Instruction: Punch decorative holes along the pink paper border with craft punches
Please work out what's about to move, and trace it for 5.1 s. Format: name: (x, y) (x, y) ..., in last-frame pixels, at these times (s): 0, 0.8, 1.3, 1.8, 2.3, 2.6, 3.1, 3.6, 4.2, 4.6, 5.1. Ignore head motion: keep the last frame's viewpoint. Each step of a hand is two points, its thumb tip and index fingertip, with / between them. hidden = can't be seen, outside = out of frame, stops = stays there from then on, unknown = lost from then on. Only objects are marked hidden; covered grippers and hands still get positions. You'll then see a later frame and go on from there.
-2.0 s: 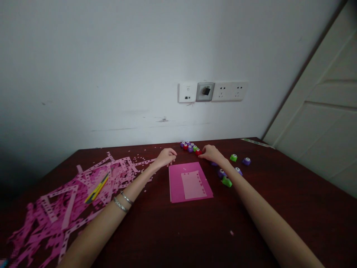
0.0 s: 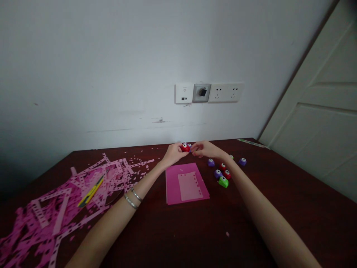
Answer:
red craft punch: (185, 147) (184, 149) (185, 149) (185, 149) (185, 150) (185, 156) (184, 164) stops
left hand: (189, 153)/(186, 151) (187, 154)/(184, 148) (185, 155)/(185, 149) (183, 149)/(182, 149) (184, 153)/(185, 147) (184, 159)/(185, 156) (184, 169)/(182, 166) (183, 169)/(182, 166) (179, 175)/(179, 175) (179, 175)/(180, 176) (180, 171)/(178, 174)
right hand: (195, 154)/(191, 151) (186, 153)/(185, 150) (188, 151)/(185, 148) (187, 152)/(184, 150) (186, 153)/(184, 151) (187, 159)/(185, 157) (188, 166)/(184, 166) (189, 166)/(186, 164) (194, 172)/(194, 174) stops

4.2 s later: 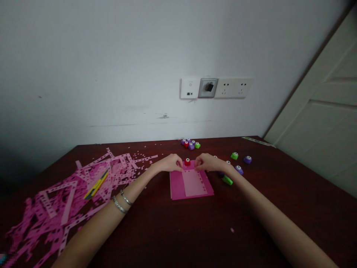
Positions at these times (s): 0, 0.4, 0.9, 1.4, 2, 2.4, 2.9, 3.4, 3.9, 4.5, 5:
light pink punched paper: (194, 182) (194, 182) (194, 180) (191, 178) (190, 176) stops
left hand: (183, 171)/(183, 171) (183, 171)/(184, 172) (184, 167)/(181, 171) (183, 167)/(179, 170) (181, 166)/(178, 169) (180, 165)/(178, 168) (180, 164)/(178, 168) (180, 164)/(178, 167) (181, 163)/(178, 166) (182, 156)/(179, 161) (190, 154)/(183, 159)
right hand: (198, 169)/(198, 170) (198, 170)/(198, 170) (197, 169)/(197, 171) (196, 165)/(194, 166) (195, 165)/(194, 166) (194, 164)/(193, 164) (194, 163)/(192, 164) (194, 162)/(193, 163) (194, 162)/(193, 162) (191, 156)/(196, 162) (186, 160)/(196, 165)

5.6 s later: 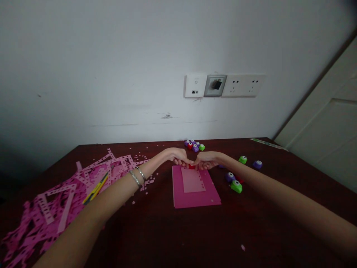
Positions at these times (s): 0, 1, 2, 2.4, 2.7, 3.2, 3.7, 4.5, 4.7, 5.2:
red craft punch: (192, 167) (192, 167) (192, 166) (192, 166) (192, 166) (192, 165) (218, 150) (228, 154) stops
light pink punched paper: (193, 179) (193, 179) (193, 181) (193, 185) stops
left hand: (197, 165)/(187, 167) (195, 164)/(187, 167) (183, 171)/(184, 173) (185, 172)/(184, 174) (187, 174)/(182, 176) (181, 169)/(179, 172) (183, 168)/(180, 172) (183, 170)/(181, 174) (183, 169)/(181, 173) (186, 168)/(185, 172)
right hand: (194, 168)/(197, 170) (193, 165)/(198, 168) (199, 170)/(198, 170) (202, 173)/(202, 175) (202, 173)/(203, 174) (191, 170)/(189, 164) (215, 152)/(217, 149) (225, 157)/(227, 155) (225, 153)/(226, 152) (207, 160)/(209, 164)

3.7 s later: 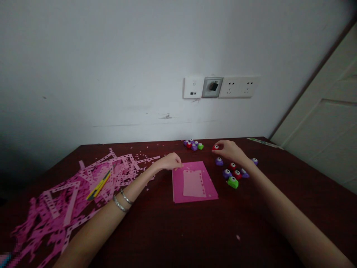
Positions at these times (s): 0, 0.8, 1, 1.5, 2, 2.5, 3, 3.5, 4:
red craft punch: (215, 148) (225, 153) stops
left hand: (182, 166)/(179, 170) (182, 168)/(180, 171) (182, 167)/(180, 171) (185, 166)/(184, 169) (187, 168)/(184, 173) (188, 168)/(185, 173) (188, 168)/(184, 172) (188, 168)/(184, 172) (188, 175)/(185, 172)
right hand: (213, 151)/(215, 148) (222, 155)/(225, 154) (222, 152)/(223, 151) (205, 158)/(207, 161) (205, 164)/(205, 168) (205, 163)/(203, 167) (202, 156)/(201, 156) (194, 149)/(197, 148) (196, 150)/(198, 149)

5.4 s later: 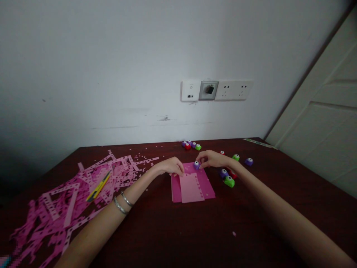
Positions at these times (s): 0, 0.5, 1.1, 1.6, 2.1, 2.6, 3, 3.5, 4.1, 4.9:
purple craft punch: (197, 165) (190, 167) stops
light pink punched paper: (191, 188) (192, 189) (192, 189) (192, 188) (188, 186) (188, 183) (187, 183) (184, 182) stops
left hand: (184, 177)/(184, 176) (184, 178)/(185, 178) (185, 177)/(185, 178) (186, 176)/(185, 177) (183, 173)/(183, 174) (181, 171)/(182, 172) (181, 171)/(182, 172) stops
right hand: (200, 168)/(197, 165) (194, 168)/(188, 167) (196, 164)/(186, 168) (196, 162)/(185, 168) (200, 170)/(202, 172) (194, 172)/(199, 177) (194, 172)/(199, 177) (195, 171)/(199, 177) (196, 172)/(199, 177) (193, 177)/(194, 182)

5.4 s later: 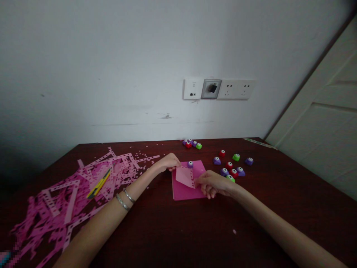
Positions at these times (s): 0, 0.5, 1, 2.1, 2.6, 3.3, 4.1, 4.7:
light pink punched paper: (185, 176) (186, 176) (185, 177) (186, 176) (186, 176) (186, 176) (186, 177) (190, 185)
left hand: (180, 166)/(182, 169) (181, 165)/(182, 168) (184, 167)/(182, 166) (184, 158)/(181, 161) (193, 160)/(185, 166) (195, 165)/(186, 167) (182, 166)/(183, 167) (184, 172)/(185, 173)
right hand: (195, 182)/(197, 189) (195, 181)/(201, 188) (195, 180)/(202, 186) (191, 159)/(201, 165) (190, 163)/(200, 166) (191, 166)/(194, 170) (198, 167)/(198, 168) (197, 170)/(198, 171)

